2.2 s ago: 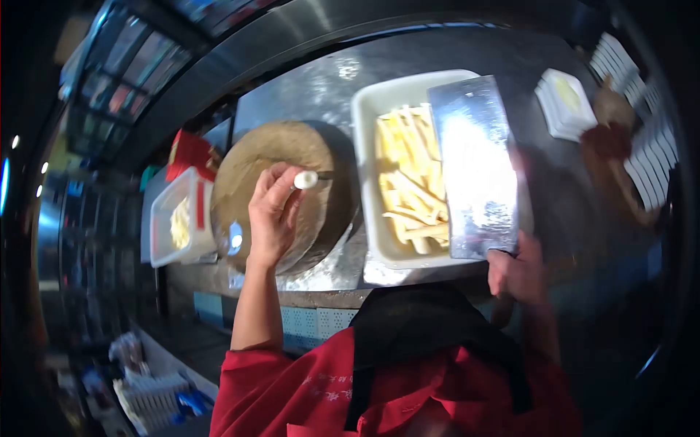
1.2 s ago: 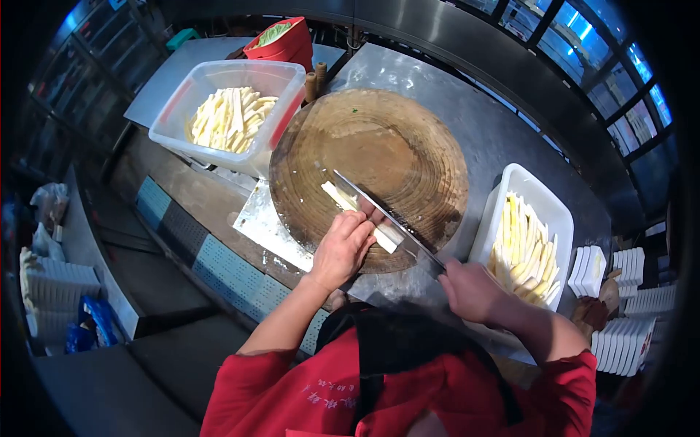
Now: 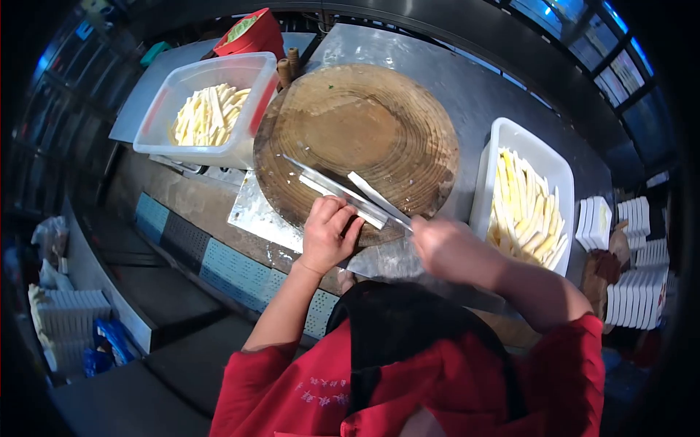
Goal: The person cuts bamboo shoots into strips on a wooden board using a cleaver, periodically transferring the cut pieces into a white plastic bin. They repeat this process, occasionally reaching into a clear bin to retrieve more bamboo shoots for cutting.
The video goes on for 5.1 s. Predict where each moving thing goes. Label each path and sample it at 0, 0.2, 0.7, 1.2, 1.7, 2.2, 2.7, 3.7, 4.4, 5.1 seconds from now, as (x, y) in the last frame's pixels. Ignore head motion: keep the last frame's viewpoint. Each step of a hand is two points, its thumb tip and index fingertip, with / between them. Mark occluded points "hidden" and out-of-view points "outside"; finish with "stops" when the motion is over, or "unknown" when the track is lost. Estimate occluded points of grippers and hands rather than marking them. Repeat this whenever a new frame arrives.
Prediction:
steel cleaver: (345, 193) (394, 217) (577, 225) (592, 277) (493, 203) (420, 214) (371, 168) (350, 153) (594, 251) (469, 198)
peeled bamboo shoot: (341, 201) (344, 201) (367, 135) (377, 140) (377, 140) (377, 140) (377, 140) (377, 140) hidden hidden
peeled bamboo shoot: hidden hidden hidden hidden (378, 195) (372, 193) (368, 189) (364, 198) hidden hidden
left hand: (360, 220)/(354, 211) (362, 223)/(356, 216) (409, 142)/(409, 138) (514, 249)/(522, 247) (370, 194)/(381, 186) (376, 208)/(379, 199) (377, 208)/(378, 196) (378, 214)/(376, 208) (506, 240)/(515, 238) (371, 205)/(387, 190)
right hand: (415, 242)/(422, 236) (459, 274)/(463, 268) (565, 294)/(562, 300) (567, 328)/(563, 330) (512, 268)/(514, 277) (481, 265)/(486, 262) (423, 229)/(430, 222) (408, 188)/(415, 187) (578, 310)/(574, 316) (504, 257)/(510, 262)

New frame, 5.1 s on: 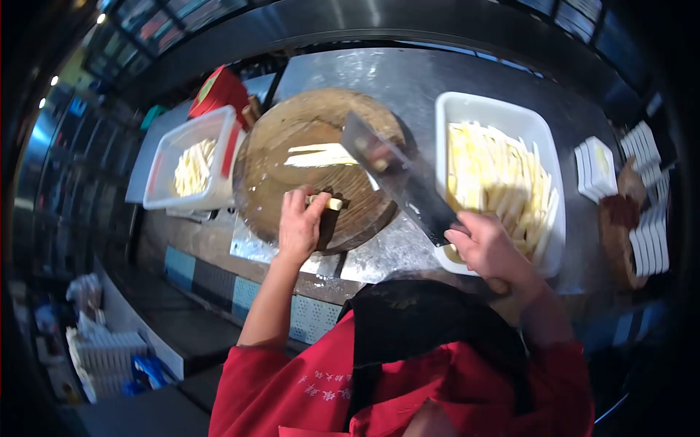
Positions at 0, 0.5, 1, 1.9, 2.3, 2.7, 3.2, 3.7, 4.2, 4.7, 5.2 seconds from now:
steel cleaver: (396, 180) (335, 206) (323, 200) (421, 188) (412, 201) (324, 211) (293, 176) (573, 266) (562, 212) (337, 201) (307, 188)
peeled bamboo shoot: (319, 201) (305, 207) (302, 214) hidden hidden hidden hidden hidden hidden hidden hidden
bunch of bamboo shoot strips: (326, 156) (326, 156) (326, 156) (337, 161) (327, 172) (305, 168) hidden hidden hidden hidden hidden
peeled bamboo shoot: hidden hidden hidden hidden hidden hidden hidden hidden (423, 165) (319, 202) (321, 201)
left hand: (320, 212)/(328, 195) (318, 219)/(312, 210) (316, 228)/(310, 219) (350, 177)/(349, 139) (351, 180)/(339, 153) (331, 167)/(313, 148) (208, 119)/(192, 109) (499, 243)/(501, 232) (424, 175)/(442, 158) (322, 215)/(316, 202) (321, 214)/(316, 204)
right hand: (454, 229)/(466, 234) (406, 232)/(416, 223) (387, 228)/(395, 220) (436, 240)/(434, 244) (417, 254)/(417, 260) (339, 250)/(339, 254) (315, 237)/(325, 243) (544, 314)/(540, 316) (545, 282)/(541, 283) (403, 229)/(409, 224) (359, 213)/(372, 207)

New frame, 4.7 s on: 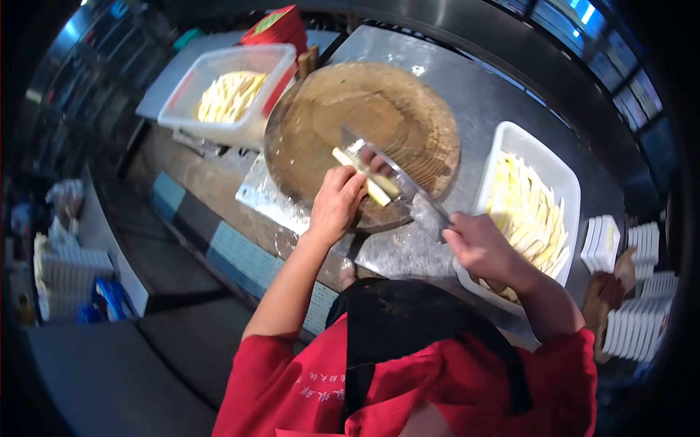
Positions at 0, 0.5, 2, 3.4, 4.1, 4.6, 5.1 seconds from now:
steel cleaver: (392, 184) (358, 159) (590, 261) (394, 188) (369, 181) (420, 187) (392, 203)
peeled bamboo shoot: (361, 177) (362, 176) (394, 154) (394, 154) (394, 154) hidden hidden
peeled bamboo shoot: hidden hidden hidden (355, 177) (346, 184) (350, 185) (339, 181)
thick yellow bamboo shoot piece: hidden hidden hidden (393, 150) (393, 150) (393, 150) (294, 114)
left hand: (364, 192)/(365, 176) (362, 190)/(362, 178) (501, 192)/(510, 192) (340, 185)/(341, 172) (346, 192)/(347, 184) (359, 172)/(358, 167) (295, 130)/(291, 114)
right hand: (448, 235)/(453, 231) (409, 204)/(421, 202) (563, 321)/(557, 325) (439, 240)/(450, 241) (440, 227)/(449, 227) (468, 250)/(477, 252) (444, 256)/(454, 260)

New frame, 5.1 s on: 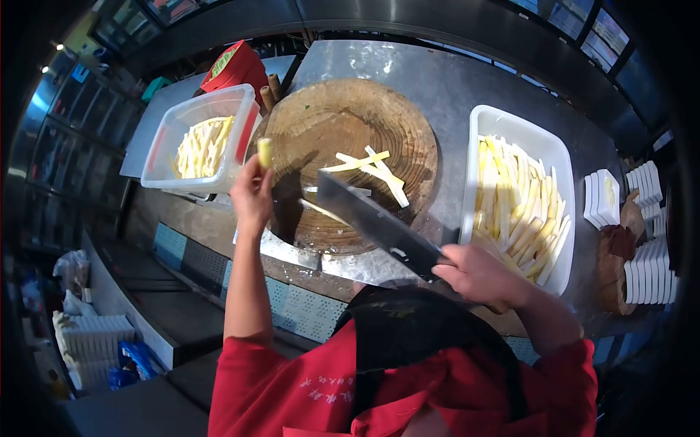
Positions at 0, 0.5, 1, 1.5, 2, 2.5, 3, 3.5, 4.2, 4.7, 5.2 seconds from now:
steel cleaver: (377, 225) (353, 204) (331, 210) (343, 219) (542, 176) (598, 252) (562, 188) (369, 204) (359, 202) (341, 211) (559, 184)
thick yellow bamboo shoot piece: (265, 155) (338, 214) (338, 217) (338, 222) hidden hidden hidden hidden hidden hidden hidden
peeled bamboo shoot: hidden hidden hidden hidden hidden (513, 268) (454, 191) (336, 209) (331, 213) (335, 219) hidden
bunch of bamboo shoot strips: (370, 170) (370, 170) (370, 170) (370, 170) (380, 159) (365, 149) stops
left hand: (270, 171)/(262, 156) (333, 225)/(334, 215) (332, 224)/(331, 219) (336, 228)/(332, 223) (362, 167)/(360, 164) (505, 268)/(510, 262) (441, 195)/(457, 179) (341, 220)/(338, 210) (339, 228)/(335, 218) (339, 229)/(336, 225) (429, 175)/(435, 172)
right hand: (439, 266)/(451, 266) (425, 242)/(438, 239) (415, 245)/(417, 239) (419, 255)/(430, 249) (551, 251)/(551, 262) (579, 310)/(575, 315) (559, 263)/(556, 270) (438, 247)/(448, 243) (425, 244)/(436, 240) (411, 247)/(425, 242) (565, 259)/(566, 267)

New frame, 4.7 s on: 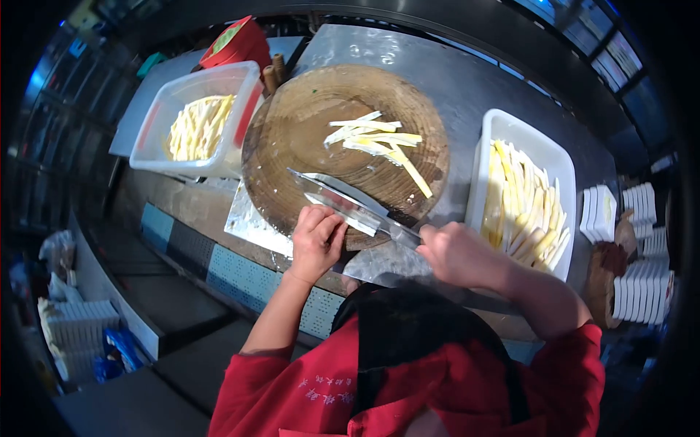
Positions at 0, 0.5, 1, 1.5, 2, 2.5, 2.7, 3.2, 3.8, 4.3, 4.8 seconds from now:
steel cleaver: (350, 208) (569, 201) (589, 234) (432, 184) (386, 211) (343, 194) (368, 188) (336, 202) (575, 187) (600, 254) (510, 174)
peeled bamboo shoot: hidden hidden (510, 267) (355, 200) (350, 206) (343, 208) (344, 213) (357, 222) (366, 132) hidden hidden
large pale bamboo shoot: hidden hidden hidden hidden hidden hidden hidden hidden hidden (500, 262) (353, 175)
left hand: (344, 225)/(341, 221) (444, 177)/(451, 175) (505, 261)/(505, 257) (346, 201)/(354, 193) (360, 219)/(358, 211) (359, 223)/(358, 213) (356, 229)/(354, 220) (357, 229)/(353, 222) (386, 143)/(386, 139) (500, 265)/(515, 264) (329, 168)/(300, 142)
right hand: (421, 251)/(436, 246) (568, 274)/(567, 281) (575, 301)/(572, 307) (479, 246)/(487, 248) (469, 249)/(476, 242) (421, 227)/(432, 222) (444, 228)/(455, 224) (410, 228)/(420, 220) (575, 257)/(573, 266) (581, 316)/(577, 321) (528, 254)/(531, 262)

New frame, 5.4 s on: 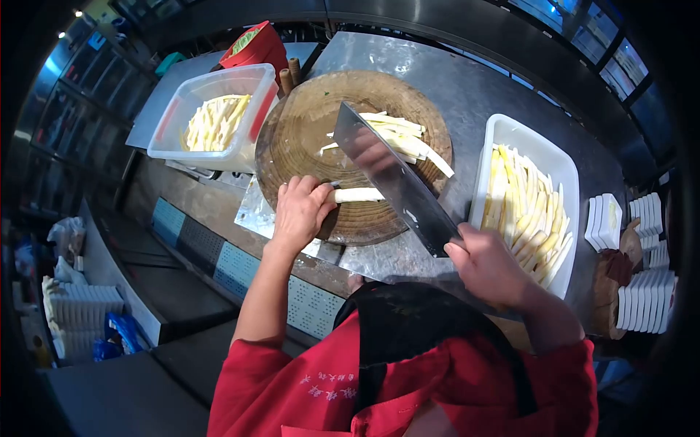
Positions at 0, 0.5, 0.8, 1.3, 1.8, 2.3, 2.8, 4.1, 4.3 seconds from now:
steel cleaver: (394, 180) (379, 198) (373, 205) (359, 195) (355, 200) (352, 189) (422, 230) (398, 216) (456, 188)
large pale bamboo shoot: (341, 196) (342, 199) (345, 198) (341, 204) (341, 206) (348, 210) (345, 208) hidden hidden
pointed bamboo shoot tip: hidden (387, 181) (387, 181) (387, 181) (387, 181) (387, 181) (375, 165) (352, 203) hidden
bunch of bamboo shoot strips: (394, 138) (394, 138) (394, 138) (394, 138) (394, 138) (394, 138) (394, 138) (394, 138) (373, 145)
left hand: (332, 206)/(331, 190) (339, 212)/(342, 197) (341, 206)/(339, 191) (335, 211)/(334, 200) (339, 216)/(334, 207) (351, 203)/(350, 191) (363, 172)/(368, 163) (346, 212)/(342, 196) (372, 189)/(378, 153)
right hand: (446, 251)/(461, 252) (439, 245)/(453, 244) (440, 255)/(450, 254) (424, 244)/(436, 242) (421, 259)/(434, 255) (422, 244)/(428, 239) (489, 293)/(495, 288) (458, 259)/(468, 258) (483, 260)/(490, 267)

